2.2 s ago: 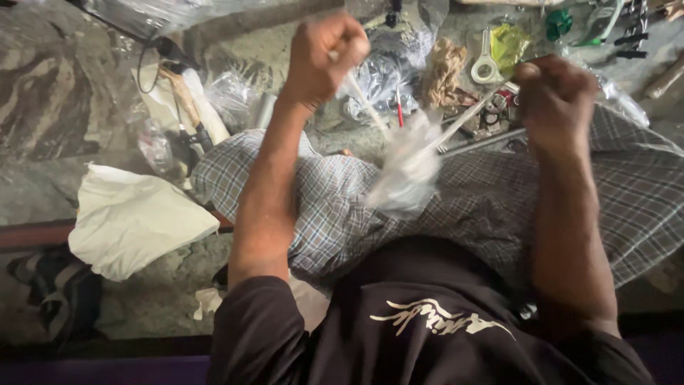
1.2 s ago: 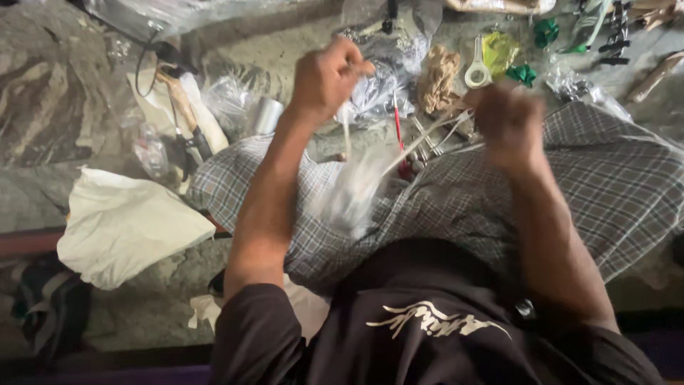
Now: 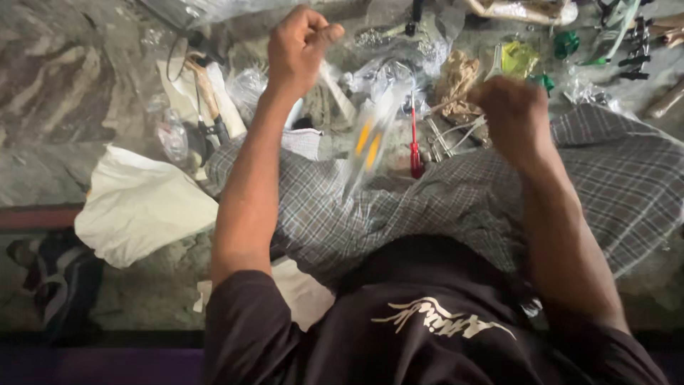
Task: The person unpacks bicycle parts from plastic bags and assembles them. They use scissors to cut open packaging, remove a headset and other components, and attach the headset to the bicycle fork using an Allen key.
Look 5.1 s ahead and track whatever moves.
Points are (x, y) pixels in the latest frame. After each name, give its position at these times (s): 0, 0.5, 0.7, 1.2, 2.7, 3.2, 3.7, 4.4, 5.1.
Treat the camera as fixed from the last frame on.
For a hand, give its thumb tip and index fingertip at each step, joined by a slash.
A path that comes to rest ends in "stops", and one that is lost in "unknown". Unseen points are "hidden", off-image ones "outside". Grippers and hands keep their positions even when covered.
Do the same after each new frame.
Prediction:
small plastic bag of parts with tie ends: (369, 144) (352, 177) (358, 129) (321, 70) hidden hidden hidden (309, 4) outside
left hand: (342, 38)/(325, 40) (348, 58)/(332, 54) (342, 50)/(328, 43) (309, 9)/(293, 10) outside outside outside outside outside
right hand: (481, 88)/(476, 93) (422, 58)/(422, 58) (383, 58)/(377, 46) (303, 33)/(299, 25) (290, 21)/(290, 22) (282, 25)/(282, 24) (287, 46)/(269, 40) outside outside

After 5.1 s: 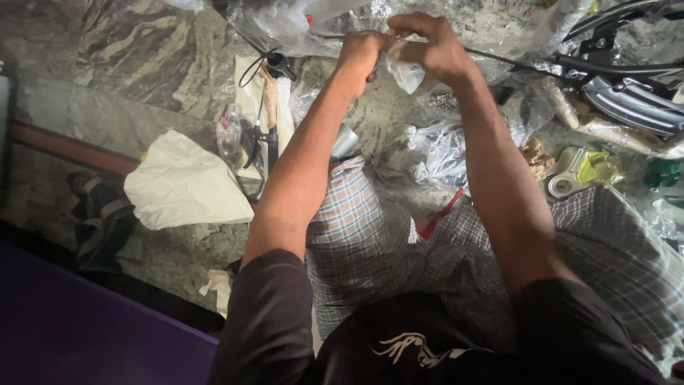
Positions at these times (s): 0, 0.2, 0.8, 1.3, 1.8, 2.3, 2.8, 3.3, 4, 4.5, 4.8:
small plastic bag of parts with tie ends: (406, 73) (404, 74) (413, 86) (412, 78) (403, 85) (408, 83) (408, 76) (408, 79) (401, 83) (403, 77) (406, 84)
left hand: (390, 34)/(391, 43) (395, 30)/(393, 46) (394, 58)/(399, 67) (397, 46)/(393, 37) (387, 41)/(395, 35) (393, 45)/(392, 48) (399, 41)/(396, 39) (396, 37)/(395, 29) (386, 42)/(389, 29) (389, 46)/(393, 43) (392, 39)/(392, 51)
right hand: (396, 48)/(392, 18) (403, 51)/(400, 23) (446, 50)/(443, 48) (413, 7)/(417, 7) outside (408, 5)/outside (405, 43)/(402, 30) (406, 41)/(401, 30) (399, 31)/(395, 29) (406, 40)/(405, 25) (407, 57)/(408, 43)

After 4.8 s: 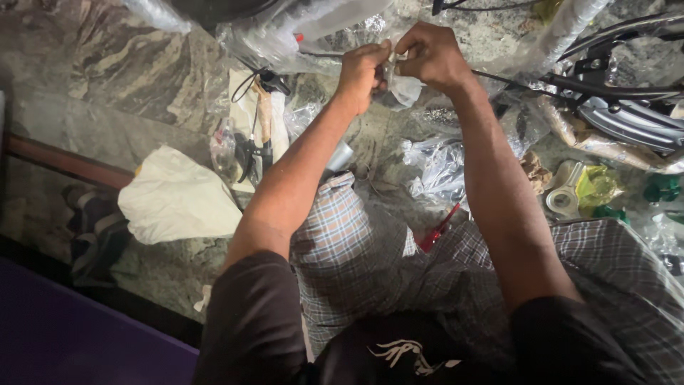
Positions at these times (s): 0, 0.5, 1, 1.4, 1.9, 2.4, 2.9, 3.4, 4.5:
small plastic bag of parts with tie ends: (402, 89) (397, 89) (402, 81) (399, 87) (393, 81) (393, 79) (379, 82) (382, 75) (383, 89)
left hand: (389, 45)/(389, 57) (394, 36)/(394, 43) (397, 36)/(393, 51) (396, 41)/(398, 52) (371, 41)/(372, 43) (391, 24)/(368, 41) (369, 16)/(369, 16) (376, 16)/(370, 27) (401, 42)/(385, 44)
right hand: (403, 63)/(405, 50) (403, 42)/(411, 44) (407, 50)/(409, 40) (403, 43)/(407, 36) (415, 38)/(413, 39) (384, 49)/(407, 56) (391, 71)/(405, 73) (387, 79)/(395, 62) (393, 75)/(406, 85)

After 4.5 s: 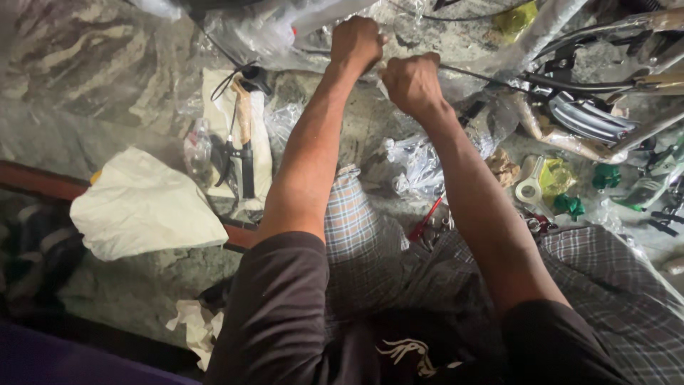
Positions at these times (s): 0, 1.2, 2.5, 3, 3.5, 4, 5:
small plastic bag of parts with tie ends: (374, 83) hidden hidden hidden (453, 132) stops
clear plastic crankset bag: (415, 164) (415, 164) (494, 187) (516, 176) (564, 219) (570, 222) (548, 218)
black chainring with crank arm: hidden hidden hidden hidden (500, 213) (496, 206) (484, 208)
right hand: (384, 68)/(396, 78) (534, 175)/(534, 176) (451, 207)/(458, 196) (463, 184)/(473, 169) (583, 171)/(559, 154) (590, 170)/(574, 154) (546, 168)/(549, 167)

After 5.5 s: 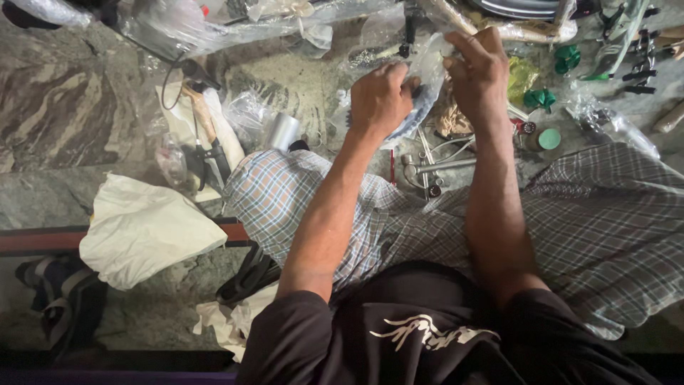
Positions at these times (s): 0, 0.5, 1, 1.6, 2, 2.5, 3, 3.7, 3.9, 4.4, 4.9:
clear plastic crankset bag: (420, 91) (410, 82) (411, 88) (404, 87) (401, 86) (395, 91) (421, 79) (425, 78) (403, 92) (402, 88) (411, 78)
black chainring with crank arm: (409, 112) (399, 108) (403, 106) (395, 103) (392, 104) (387, 110) (413, 104) (409, 113) (399, 125) (402, 102) (410, 88)
left hand: (410, 77)/(404, 77) (404, 56)/(392, 69) (408, 61)/(395, 66) (398, 55)/(390, 68) (389, 55)/(381, 64) (399, 74)/(382, 74) (412, 84)/(406, 80) (408, 85)/(397, 87) (394, 75)/(388, 93) (389, 105)/(375, 91) (403, 79)/(388, 61)
right hand: (452, 62)/(450, 40) (415, 76)/(424, 84) (446, 58)/(448, 77) (419, 59)/(416, 58) (440, 53)/(440, 49) (408, 82)/(412, 76) (488, 43)/(494, 62) (472, 52)/(483, 27) (452, 83)/(431, 105) (433, 92)/(423, 93) (435, 109)/(433, 116)

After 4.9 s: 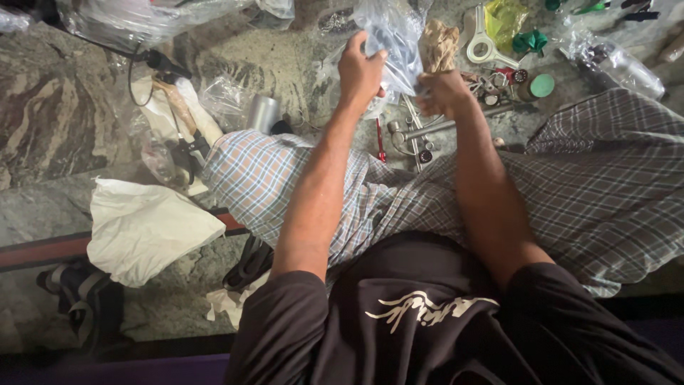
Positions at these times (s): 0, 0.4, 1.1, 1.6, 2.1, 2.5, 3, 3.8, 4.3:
clear plastic crankset bag: (393, 48) (406, 73) (411, 45) (430, 55) (422, 36) (397, 36) (384, 27) (362, 35) (367, 37)
black chainring with crank arm: (393, 59) (405, 76) (412, 42) (426, 51) (409, 31) (382, 36) (363, 26) (346, 39) (343, 44)
left hand: (384, 51)/(367, 31) (397, 19)/(398, 16) (377, 3)/(379, 10) (420, 45)/(427, 15) (402, 3)/outside (356, 1)/(352, 20) outside/(322, 0) outside/(298, 20) (275, 12)/(292, 20)
right hand: (421, 79)/(420, 87) (421, 102)/(411, 64) (447, 39)/(451, 57) (442, 37)/(437, 33) (501, 21)/(472, 31) (459, 44)/(453, 37) (445, 56)/(444, 34) (437, 60)/(429, 44) (474, 24)/(477, 23)

